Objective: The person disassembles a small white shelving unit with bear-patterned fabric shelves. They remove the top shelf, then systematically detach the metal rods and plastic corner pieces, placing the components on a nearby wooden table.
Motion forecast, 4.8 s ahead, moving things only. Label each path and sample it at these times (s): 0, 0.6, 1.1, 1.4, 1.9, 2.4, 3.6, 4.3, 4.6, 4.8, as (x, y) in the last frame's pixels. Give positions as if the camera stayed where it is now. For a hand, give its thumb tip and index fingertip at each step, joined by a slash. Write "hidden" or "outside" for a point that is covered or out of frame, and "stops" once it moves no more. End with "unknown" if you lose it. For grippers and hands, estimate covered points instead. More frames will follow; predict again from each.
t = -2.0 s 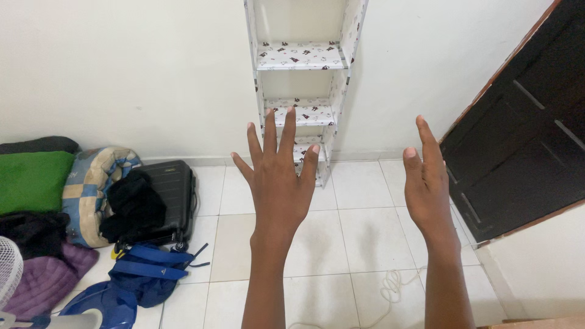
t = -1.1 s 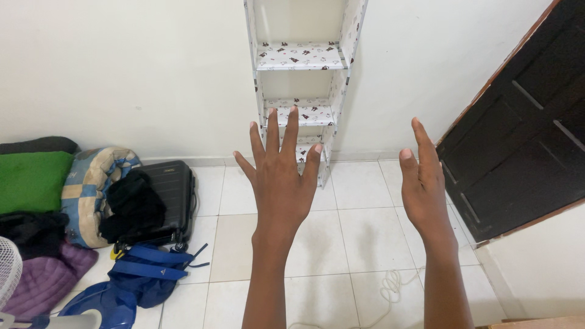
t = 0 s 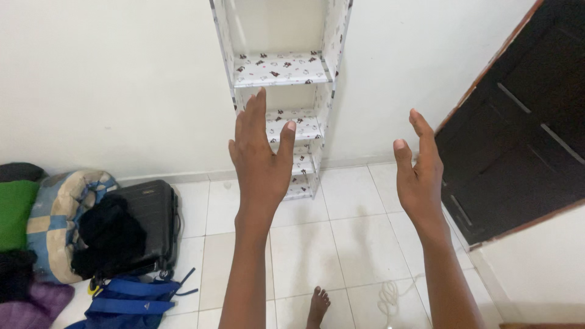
left hand: (292, 124)/(261, 94) (244, 31)/(202, 14) (236, 15)/(219, 12) (233, 12)/(244, 24) (231, 13)/(239, 28) (231, 15)/(235, 15) (370, 22)/(376, 15) (361, 20)/(369, 22) (358, 3)/(363, 4) (361, 4)/outside
right hand: (397, 137)/(415, 111) (343, 44)/(352, 28) (271, 20)/outside (235, 17)/(217, 1) (237, 14)/(224, 2) (241, 13)/(227, 1) (365, 26)/(363, 26) (362, 23)/(359, 25) (359, 20)/(355, 27) (357, 21)/(352, 25)

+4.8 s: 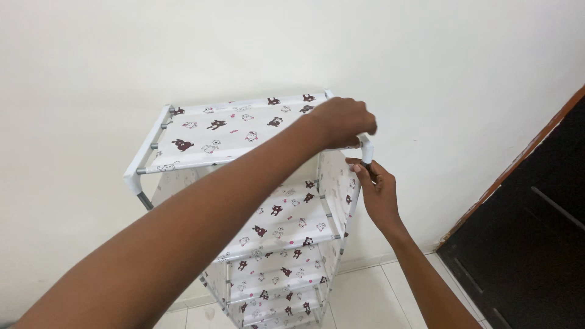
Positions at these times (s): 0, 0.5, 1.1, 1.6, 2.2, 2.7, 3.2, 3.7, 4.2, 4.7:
bear-patterned fabric shelf panel: (245, 131) (257, 133) (230, 137) (231, 140) (236, 124) (233, 154) (242, 153) (265, 145) (262, 138) (266, 127)
white plastic end bracket: (148, 140) (148, 140) (148, 140) (148, 140) (148, 140) (148, 140) (148, 140) (161, 148) (167, 139) (177, 140)
left hand: (360, 143)/(371, 133) (311, 93)/(304, 93) (325, 101)/(312, 100) (320, 102)/(306, 98) (320, 68)/(300, 70) (305, 106)/(298, 112) (167, 96)/(171, 94) (182, 122)/(190, 125) (181, 118)/(186, 115) (185, 121)/(190, 120)
right hand: (356, 165)/(348, 166) (377, 134)/(365, 132) (316, 114)/(314, 110) (314, 117)/(311, 114) (315, 120)/(311, 120) (312, 114)/(309, 112) (235, 100)/(240, 100) (164, 110)/(192, 115) (176, 107)/(194, 117) (179, 111)/(196, 115)

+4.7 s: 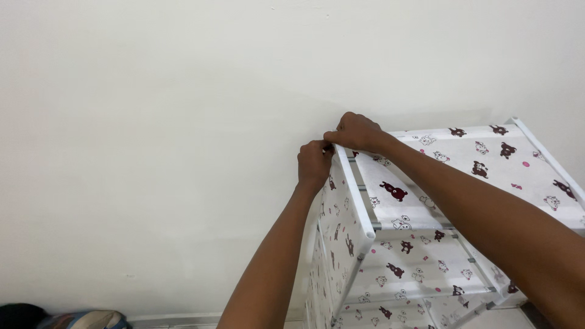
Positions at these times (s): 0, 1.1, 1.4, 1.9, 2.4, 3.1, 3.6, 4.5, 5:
bear-patterned fabric shelf panel: (452, 175) (456, 187) (461, 185) (463, 183) (466, 181) (468, 181) (471, 181) (468, 157) (486, 163)
white plastic end bracket: (353, 187) (357, 197) (364, 196) (363, 197) (364, 199) (365, 197) (366, 196) (350, 171) (358, 163)
left hand: (330, 149)/(332, 147) (336, 155)/(336, 153) (337, 158)/(337, 155) (338, 160)/(339, 159) (339, 160)/(339, 159) (339, 160)/(339, 160) (341, 161)/(341, 162) (324, 118)/(332, 127) (360, 121)/(365, 107)
right hand: (328, 138)/(349, 146) (335, 145)/(353, 151) (335, 145)/(357, 151) (334, 147)/(353, 153) (336, 147)/(357, 152) (337, 145)/(360, 150) (338, 145)/(357, 152) (328, 94)/(357, 102) (424, 91)/(447, 65)

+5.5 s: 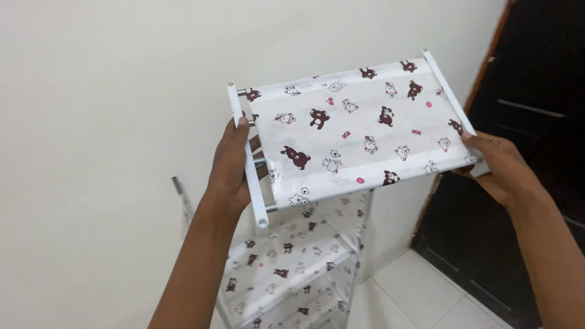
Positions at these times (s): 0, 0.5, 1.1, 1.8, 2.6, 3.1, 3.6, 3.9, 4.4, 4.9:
bear-patterned fabric shelf panel: (352, 131) outside outside hidden hidden outside outside outside outside hidden
white plastic end bracket: (247, 155) (514, 175) outside outside outside outside outside outside outside hidden
left hand: (243, 120)/(253, 114) (505, 212)/(494, 211) outside outside outside outside outside outside outside unknown
right hand: (465, 135)/(451, 140) outside unknown

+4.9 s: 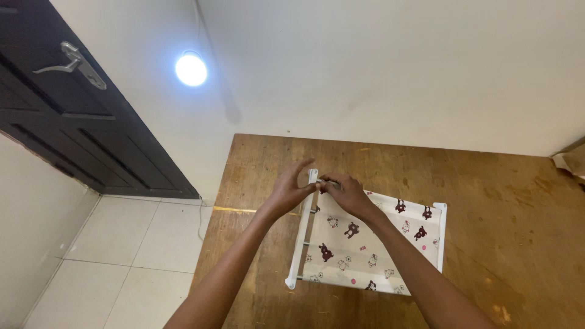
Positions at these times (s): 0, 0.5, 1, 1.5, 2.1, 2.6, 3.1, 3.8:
bear-patterned fabric shelf panel: (367, 239) (377, 230) (379, 227) (379, 229) (385, 226) (381, 225) (374, 229) (366, 245)
white plastic end bracket: (303, 228) (309, 232) (310, 234) (310, 237) (310, 226) (315, 228) (311, 224) (306, 209)
left hand: (320, 186)/(310, 158) (325, 195)/(313, 180) (323, 200)/(307, 186) (323, 203)/(306, 190) (321, 191)/(306, 171) (313, 204)/(312, 200) (317, 204)/(316, 200) (314, 205)/(308, 197)
right hand: (321, 184)/(320, 184) (322, 186)/(322, 189) (321, 192)/(320, 196) (320, 197)/(321, 198) (321, 190)/(323, 194) (321, 189)/(324, 178) (318, 205)/(317, 200) (321, 205)/(320, 201)

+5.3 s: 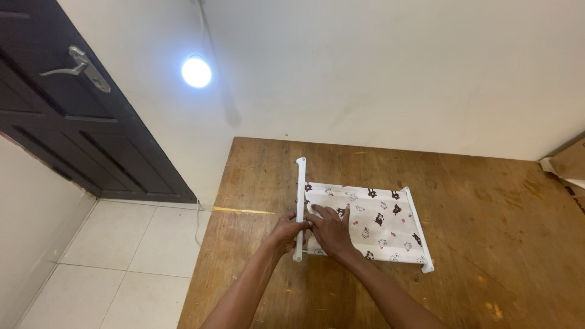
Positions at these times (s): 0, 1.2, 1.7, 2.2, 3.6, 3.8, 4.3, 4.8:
bear-patterned fabric shelf panel: (361, 222) (370, 241) (363, 236) (370, 243) (370, 243) (370, 243) (370, 243) (367, 247)
white plastic end bracket: (301, 208) (312, 206) (291, 218) (293, 202) (286, 155) (285, 159) (286, 164) (286, 164)
left hand: (311, 223)/(308, 216) (306, 252)/(305, 248) (301, 257)/(300, 253) (275, 214)/(274, 223) (254, 150)/(251, 138) (254, 157)/(251, 148) (258, 173)/(257, 167) (313, 235)/(307, 236)
right hand: (313, 225)/(307, 218) (309, 256)/(304, 246) (305, 260)/(304, 253) (321, 204)/(337, 189) (318, 156)/(320, 152) (316, 162)/(318, 158) (340, 181)/(340, 175) (436, 256)/(441, 246)

